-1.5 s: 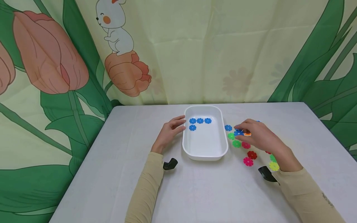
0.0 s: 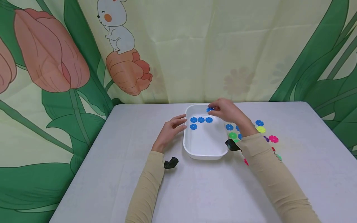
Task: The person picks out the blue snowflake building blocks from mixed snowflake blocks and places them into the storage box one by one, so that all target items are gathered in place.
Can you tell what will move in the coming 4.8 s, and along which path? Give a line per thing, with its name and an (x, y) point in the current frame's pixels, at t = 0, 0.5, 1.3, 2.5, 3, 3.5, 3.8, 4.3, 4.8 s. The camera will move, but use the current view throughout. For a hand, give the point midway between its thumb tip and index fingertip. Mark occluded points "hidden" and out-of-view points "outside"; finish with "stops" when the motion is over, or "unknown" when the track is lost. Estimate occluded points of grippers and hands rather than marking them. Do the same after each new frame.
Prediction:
blue snowflake block: (210, 110) (205, 112) (198, 118) (201, 124) (201, 126) stops
right hand: (211, 111) (205, 113) (200, 118) (202, 126) (202, 126) (202, 127) (202, 127) (203, 127) (203, 123)

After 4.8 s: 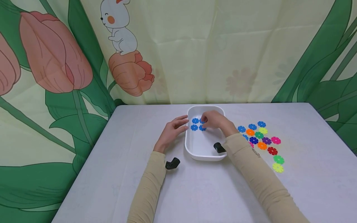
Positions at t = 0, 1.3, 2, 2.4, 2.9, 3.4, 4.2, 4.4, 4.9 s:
right hand: (205, 124) (253, 125) (253, 133) (250, 133) (247, 134) (245, 137) stops

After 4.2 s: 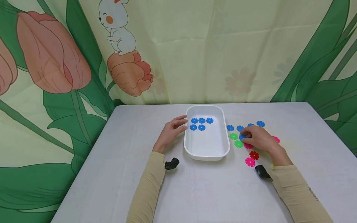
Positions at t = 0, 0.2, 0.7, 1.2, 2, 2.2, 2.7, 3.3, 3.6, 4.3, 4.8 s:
blue snowflake block: (243, 138) (243, 137) (243, 136) (243, 135) (240, 125) (239, 122) (234, 116) (222, 110) (216, 108) (208, 112) (206, 115)
right hand: (243, 138) (243, 139) (243, 138) (242, 137) (239, 127) (238, 124) (234, 118) (222, 112) (216, 110) (207, 113) (206, 117)

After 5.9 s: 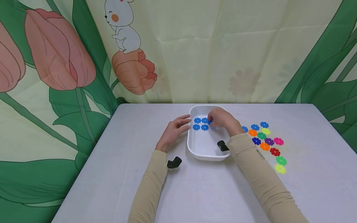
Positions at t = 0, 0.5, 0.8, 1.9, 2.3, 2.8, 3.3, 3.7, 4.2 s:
right hand: (212, 124) (214, 126) (214, 127) (214, 128) (213, 125) (219, 115) (247, 119) (253, 124) (249, 126)

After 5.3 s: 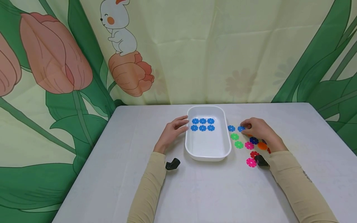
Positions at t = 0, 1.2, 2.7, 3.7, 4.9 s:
blue snowflake block: (242, 128) (241, 129) (237, 121) (212, 110) (196, 121)
right hand: (243, 129) (241, 130) (237, 122) (212, 112) (197, 121)

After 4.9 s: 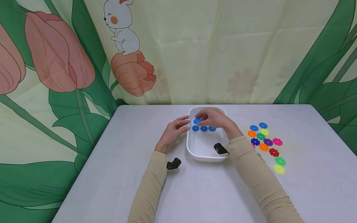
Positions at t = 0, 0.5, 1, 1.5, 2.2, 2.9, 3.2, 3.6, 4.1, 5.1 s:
blue snowflake block: (197, 121) (196, 127) (196, 130) (196, 133) stops
right hand: (199, 121) (197, 127) (198, 131) (198, 133) (197, 136) (198, 136) (197, 136) (197, 134) (199, 123) (249, 110)

